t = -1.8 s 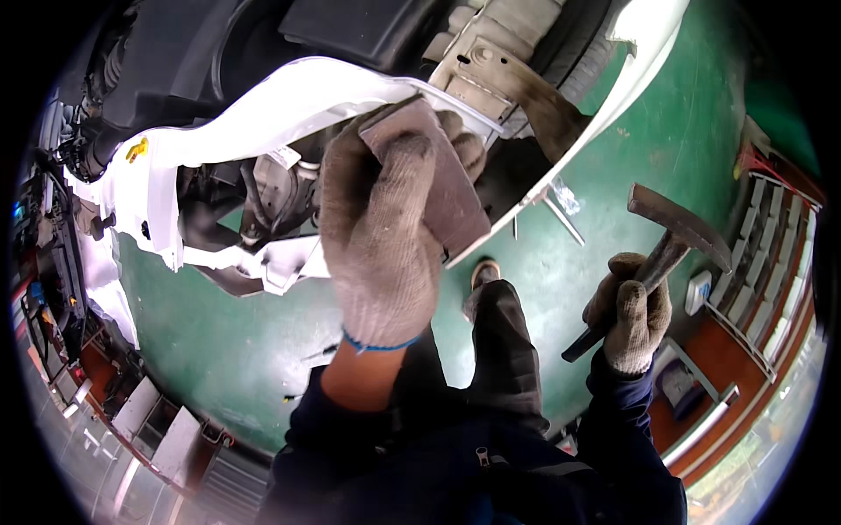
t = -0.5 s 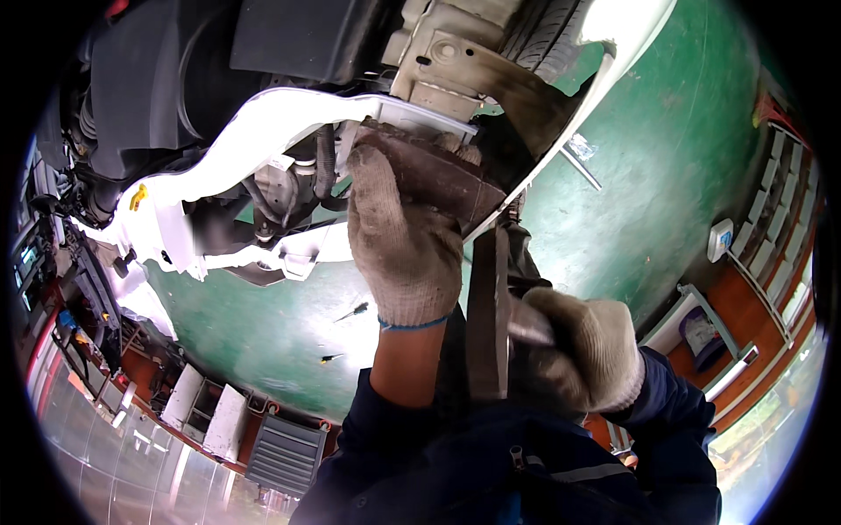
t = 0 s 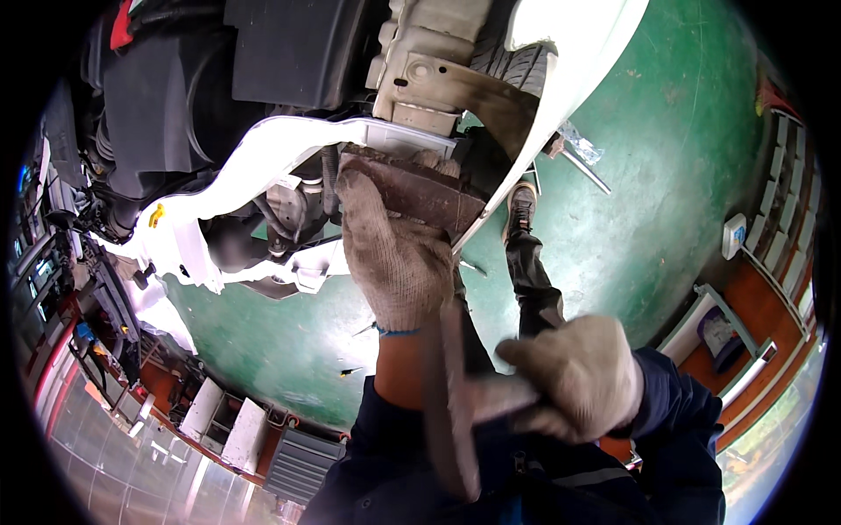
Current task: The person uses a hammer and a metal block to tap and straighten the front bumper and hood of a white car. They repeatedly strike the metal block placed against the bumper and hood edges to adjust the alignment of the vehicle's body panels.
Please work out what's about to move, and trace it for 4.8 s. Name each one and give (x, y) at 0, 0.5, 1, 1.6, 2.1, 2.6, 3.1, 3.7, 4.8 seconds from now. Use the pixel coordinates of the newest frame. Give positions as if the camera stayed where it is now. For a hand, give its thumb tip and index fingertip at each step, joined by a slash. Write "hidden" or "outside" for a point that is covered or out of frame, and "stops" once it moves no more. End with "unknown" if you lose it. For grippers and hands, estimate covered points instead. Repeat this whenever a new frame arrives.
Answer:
body hammer with curved head: (493, 396) (503, 301) (504, 295) (530, 323) (537, 302) (526, 298) (539, 291) (513, 265) (601, 264)
rectangular metal block: (413, 194) (408, 199) (407, 193) (411, 185) (379, 181) (400, 215) (406, 197) (413, 173) (388, 195)
left hand: (336, 180)/(388, 150) (337, 176)/(388, 151) (335, 187)/(384, 152) (375, 176)/(375, 138) (351, 175)/(352, 133) (386, 213)/(384, 176) (382, 191)/(381, 154) (375, 170)/(387, 119) (364, 200)/(364, 166)
right hand: (508, 385)/(508, 326) (512, 353)/(511, 299) (511, 351)/(512, 297) (525, 359)/(528, 327) (513, 320)/(513, 296) (490, 304)/(505, 263) (497, 288)/(515, 239) (491, 275)/(496, 260) (549, 248)/(545, 241)

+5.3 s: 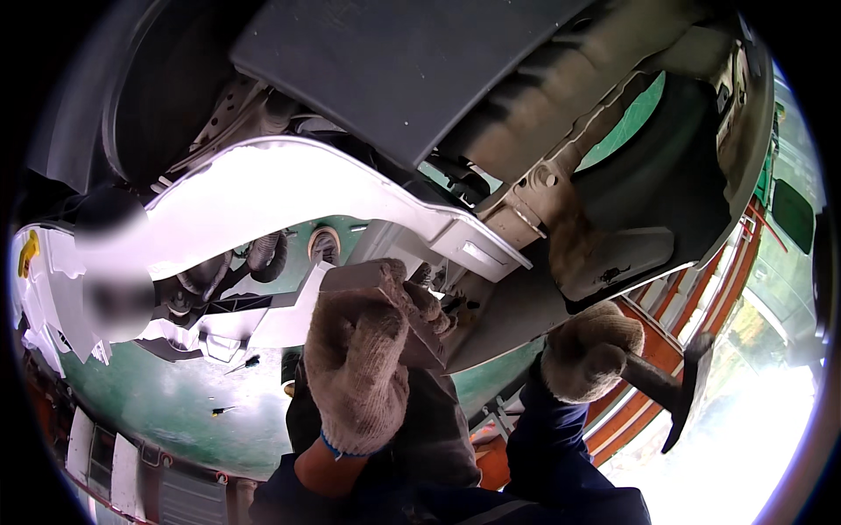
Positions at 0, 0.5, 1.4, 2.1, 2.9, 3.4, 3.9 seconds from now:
body hammer with curved head: (650, 381) (652, 383) (601, 365) (587, 349) (669, 244) (560, 257) (612, 259)
rectangular metal block: (389, 307) (384, 311) hidden hidden hidden hidden (394, 253)
left hand: (365, 303)/(377, 267) (368, 301)/(389, 271) (418, 323)/(413, 323) (381, 278)/(370, 272) (547, 274)/(515, 269) (587, 247)/(544, 255) (635, 234)/(616, 216)
right hand: (611, 367)/(581, 326) (595, 363)/(585, 317) (554, 364)/(558, 356) (561, 351)/(560, 343) (614, 244)/(637, 220) (548, 283)/(553, 278) (581, 282)/(577, 268)

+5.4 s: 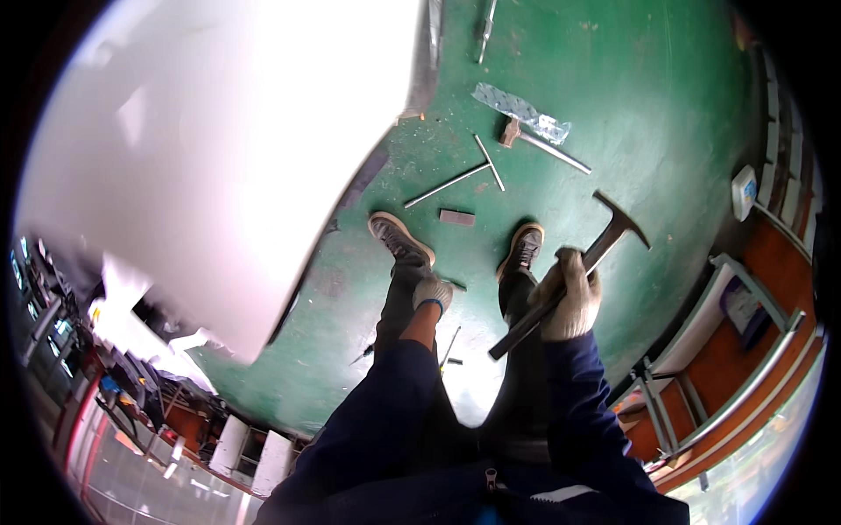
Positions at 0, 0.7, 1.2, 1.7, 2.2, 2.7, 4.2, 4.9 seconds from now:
body hammer with curved head: (595, 252) (549, 280) (550, 259) (518, 265) (491, 350) (473, 459) (544, 388) (508, 377)
rectangular metal block: (457, 218) (479, 242) (451, 386) (307, 442) (268, 457) (310, 490) (210, 58) (185, 109)
left hand: (445, 286)/(444, 279) (482, 248)/(473, 244) (448, 396)/(466, 338) (282, 420)/(345, 393) (265, 450)/(273, 441) (342, 504)/(313, 415) (163, 118)/(172, 78) (170, 193)/(181, 122)
right hand: (572, 258)/(559, 262) (534, 283)/(528, 290) (528, 269)/(526, 270) (494, 271)/(493, 281) (441, 392)/(430, 360) (377, 467)/(377, 435) (459, 403)/(484, 337) (405, 392)/(439, 312)

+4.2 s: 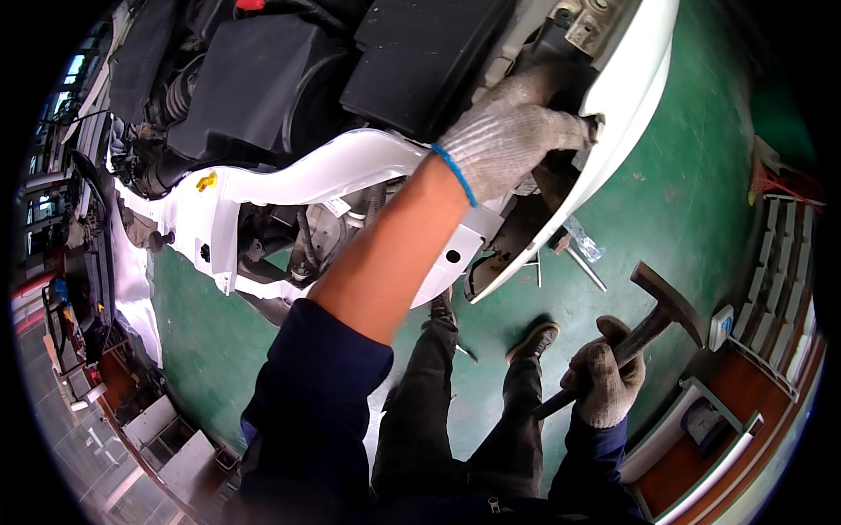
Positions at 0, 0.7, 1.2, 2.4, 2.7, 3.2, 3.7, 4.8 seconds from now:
body hammer with curved head: (640, 335) (636, 315) (676, 227) (680, 145) (675, 145) (648, 131) (748, 229) (649, 126)
rectangular metal block: (578, 131) (565, 139) (552, 130) (566, 101) (565, 99) (566, 104) (558, 100) (555, 93)
left hand: (555, 133)/(581, 130) (567, 172)/(552, 141) (559, 155)/(552, 95) (567, 143)/(559, 85) (566, 142)/(561, 78) (568, 145)/(562, 82) (559, 141)/(554, 86) (556, 138)/(551, 78)
right hand: (600, 344)/(602, 321) (595, 320)/(594, 297) (656, 252)/(649, 215) (661, 185)/(683, 146) (652, 183)/(676, 159) (628, 162)/(652, 150) (671, 186)/(689, 173) (628, 152)/(650, 141)

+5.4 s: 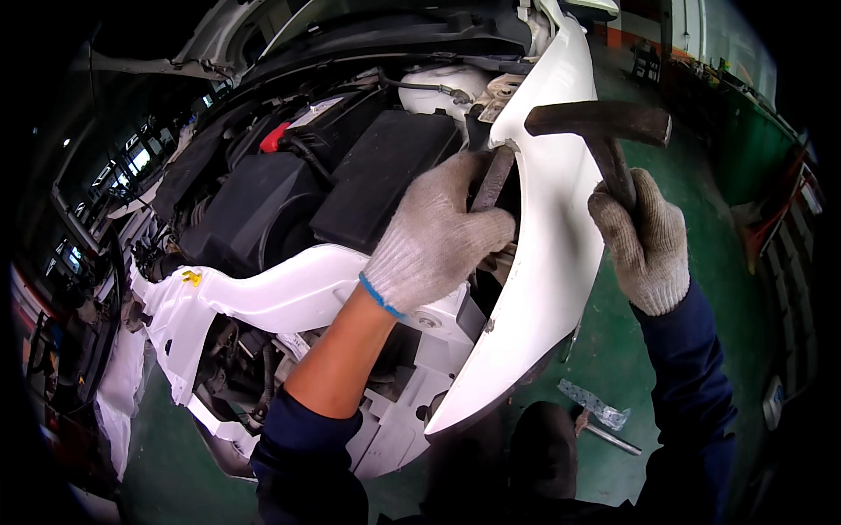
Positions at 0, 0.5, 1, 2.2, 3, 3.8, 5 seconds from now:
body hammer with curved head: (608, 160) (610, 161) (628, 156) (609, 158) (598, 166) (607, 217) (575, 175)
rectangular metal block: (493, 180) (501, 183) (513, 183) (508, 181) (498, 182) (466, 185) (499, 176)
left hand: (502, 222)/(499, 192) (508, 226)/(503, 191) (510, 222)/(505, 176) (510, 224)/(505, 175) (508, 220)/(504, 182) (494, 197)/(494, 180) (514, 204)/(494, 172)
right hand: (594, 202)/(601, 197) (606, 209)/(611, 204) (624, 219)/(638, 204) (614, 219)/(635, 198) (608, 221)/(630, 207) (613, 247)/(602, 244) (582, 210)/(573, 217)

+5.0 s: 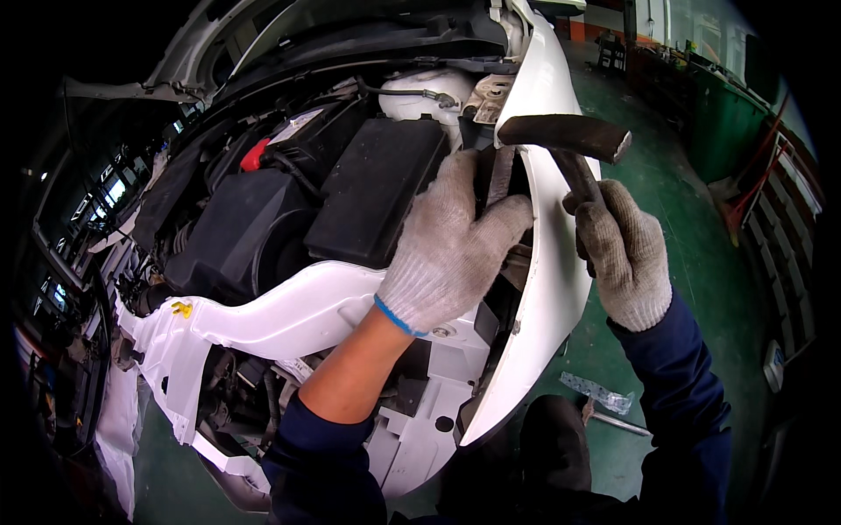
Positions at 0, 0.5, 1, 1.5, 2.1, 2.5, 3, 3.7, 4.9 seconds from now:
body hammer with curved head: (574, 171) (578, 166) (580, 157) (566, 164) (576, 160) (631, 154) (594, 141) (578, 124) (575, 106)
rectangular metal block: (499, 177) (502, 173) (496, 167) (496, 165) (496, 163) (496, 165) (501, 160) (501, 163) (508, 161)
left hand: (519, 204)/(491, 173) (517, 194)/(495, 172) (514, 179)/(490, 175) (511, 173)/(494, 176) (510, 175)/(487, 172) (510, 176)/(487, 180) (514, 168)/(492, 176) stops
right hand: (585, 205)/(574, 212) (587, 202)/(576, 214) (591, 195)/(578, 219) (577, 205)/(567, 210) (582, 201)/(576, 204) (612, 199)/(597, 197) (599, 186)/(594, 190) (591, 174)/(594, 165) (594, 158)/(605, 135)

